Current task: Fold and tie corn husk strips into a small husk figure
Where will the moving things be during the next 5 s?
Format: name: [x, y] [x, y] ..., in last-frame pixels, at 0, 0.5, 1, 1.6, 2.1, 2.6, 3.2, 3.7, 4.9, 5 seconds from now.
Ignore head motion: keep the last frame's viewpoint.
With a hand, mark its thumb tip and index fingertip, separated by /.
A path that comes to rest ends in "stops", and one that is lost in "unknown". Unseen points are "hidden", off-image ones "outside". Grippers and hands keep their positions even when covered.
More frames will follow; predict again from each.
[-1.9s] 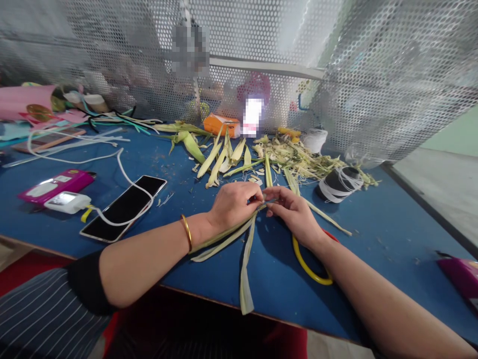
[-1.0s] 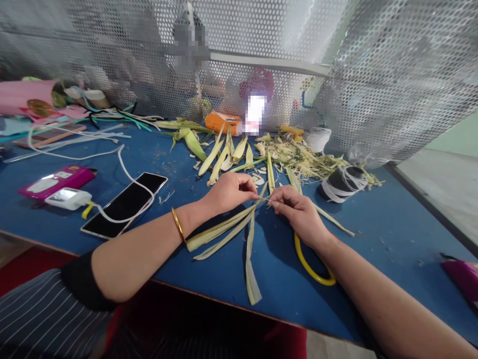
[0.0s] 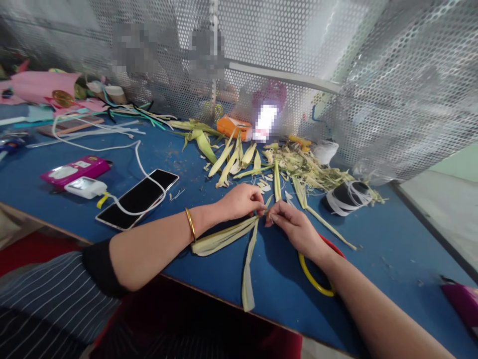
tied bundle of corn husk strips: [251, 225] [254, 224] [239, 228] [235, 227] [228, 210] [226, 204] stops
scissors with red and yellow handles: [309, 259] [309, 259] [309, 259] [309, 259] [302, 236] [312, 240] [282, 237] [271, 231] [270, 222] [276, 222]
left hand: [266, 207]/[261, 208] [278, 204]/[271, 203] [273, 207]/[268, 210] [278, 203]/[260, 202] [258, 180]/[253, 181] [255, 174]/[250, 176] [254, 174]/[250, 176] [250, 174]/[249, 180] unknown
right hand: [270, 214]/[269, 223] [273, 211]/[271, 216] [285, 209]/[282, 212] [269, 224]/[264, 227] [307, 246]/[307, 237] [300, 250]/[301, 228] [308, 227]/[261, 228] [288, 220]/[250, 225] [282, 210]/[253, 213] [285, 210]/[261, 215]

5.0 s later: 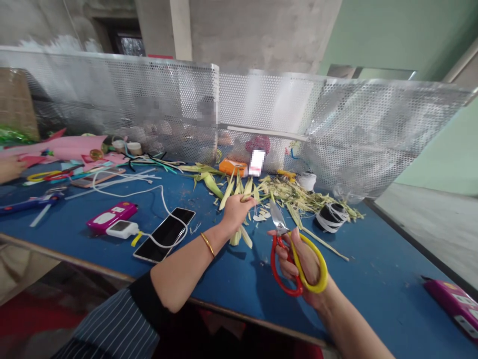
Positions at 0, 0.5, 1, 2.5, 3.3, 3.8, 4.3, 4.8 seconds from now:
tied bundle of corn husk strips: [240, 228] [248, 218] [259, 205] [280, 193] [278, 189] [270, 195] stops
scissors with red and yellow handles: [284, 237] [304, 250] [301, 246] stops
left hand: [258, 201]/[253, 204] [264, 186]/[265, 193] [272, 187]/[274, 195] [265, 185]/[266, 188] [262, 180]/[267, 181] [276, 185]/[277, 184] [271, 181]/[269, 179] [268, 178]/[266, 178]
right hand: [288, 226]/[271, 234] [313, 257]/[308, 247] [269, 178]/[271, 189] [286, 171]/[286, 178] [285, 171]/[288, 185] [277, 175]/[275, 180] [270, 180]/[271, 189] [274, 178]/[274, 181]

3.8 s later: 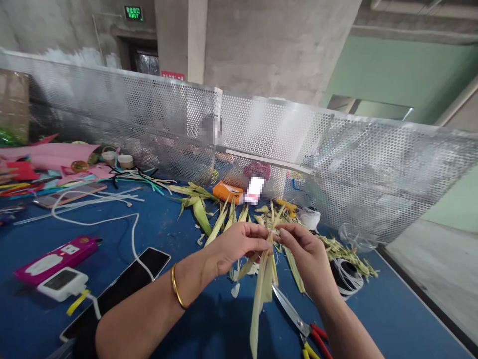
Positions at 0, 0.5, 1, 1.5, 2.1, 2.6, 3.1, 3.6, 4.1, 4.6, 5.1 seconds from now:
tied bundle of corn husk strips: [267, 259] [263, 253] [266, 251] [265, 252] [265, 262] [264, 249] [258, 241] [253, 253] [256, 249] [250, 245] [250, 251]
left hand: [276, 247]/[278, 243] [269, 237]/[268, 231] [266, 231]/[263, 230] [268, 250]/[279, 252] [282, 259]/[282, 266] [270, 241]/[279, 249] [260, 234]/[266, 239] [259, 228]/[261, 230] [259, 226]/[262, 231] [262, 232]/[264, 235] [265, 237]/[266, 238]
right hand: [277, 231]/[275, 234] [268, 238]/[269, 246] [273, 234]/[274, 233] [273, 239]/[273, 236] [271, 236]/[281, 245] [278, 232]/[282, 234] [295, 225]/[298, 228] [253, 254]/[263, 268] [272, 243]/[276, 256] [279, 245]/[282, 255] [281, 250]/[284, 260]

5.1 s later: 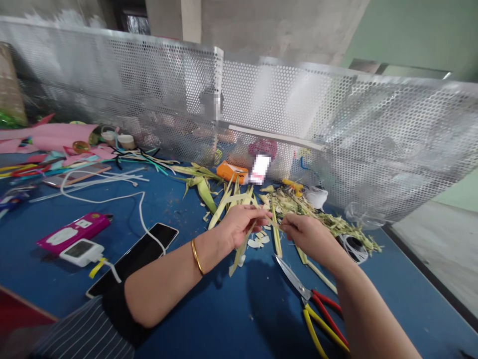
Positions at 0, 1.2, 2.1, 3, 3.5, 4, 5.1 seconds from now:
tied bundle of corn husk strips: [254, 225] [271, 243] [249, 212] [266, 212] [265, 219] [269, 216] [278, 210]
left hand: [269, 212]/[270, 214] [286, 237]/[285, 244] [255, 198]/[263, 201] [265, 203]/[272, 210] [257, 202]/[269, 203] [262, 207]/[269, 209] [283, 223]/[279, 224]
right hand: [285, 225]/[287, 234] [271, 214]/[274, 222] [262, 230]/[252, 226] [276, 207]/[275, 216] [264, 217]/[262, 216] [275, 220]/[269, 215] [280, 208]/[283, 222]

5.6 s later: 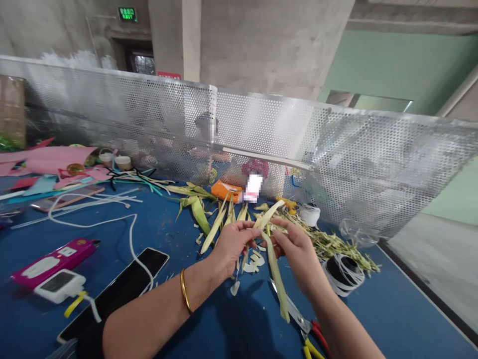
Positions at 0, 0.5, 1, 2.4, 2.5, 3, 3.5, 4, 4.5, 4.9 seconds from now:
tied bundle of corn husk strips: [266, 233] [264, 232] [269, 237] [268, 240] [268, 243] [278, 279] [277, 262] [272, 249] [260, 241] [254, 227]
left hand: [263, 231]/[258, 229] [261, 231]/[255, 226] [266, 240]/[260, 236] [269, 247]/[268, 241] [269, 251]/[271, 250] [276, 286]/[279, 293] [281, 268]/[277, 270] [274, 245]/[269, 248] [269, 235]/[267, 236] [264, 237]/[262, 233]
right hand: [271, 228]/[268, 223] [267, 244]/[259, 246] [290, 219]/[279, 227] [270, 234]/[269, 230] [268, 235]/[267, 238] [280, 225]/[285, 241] [282, 223]/[281, 226] [278, 239]/[280, 249] [274, 242]/[266, 245] [258, 248]/[254, 255]

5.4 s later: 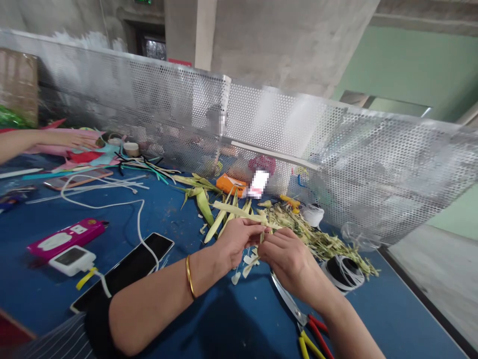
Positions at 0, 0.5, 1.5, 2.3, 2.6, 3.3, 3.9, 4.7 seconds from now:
tied bundle of corn husk strips: [260, 223] [262, 225] [273, 237] [272, 253] [274, 261] [277, 259] [271, 281] [265, 269]
left hand: [270, 229]/[268, 228] [267, 228]/[269, 224] [277, 232]/[271, 238] [275, 248]/[271, 250] [284, 259]/[273, 266] [286, 252]/[281, 265] [273, 273]/[271, 280] [269, 271]/[268, 274]
right hand: [268, 249]/[264, 265] [278, 230]/[278, 230] [277, 224]/[278, 234] [277, 225]/[279, 225] [267, 236]/[270, 245] [275, 230]/[276, 243] [281, 266]/[278, 278] [278, 274]/[275, 278]

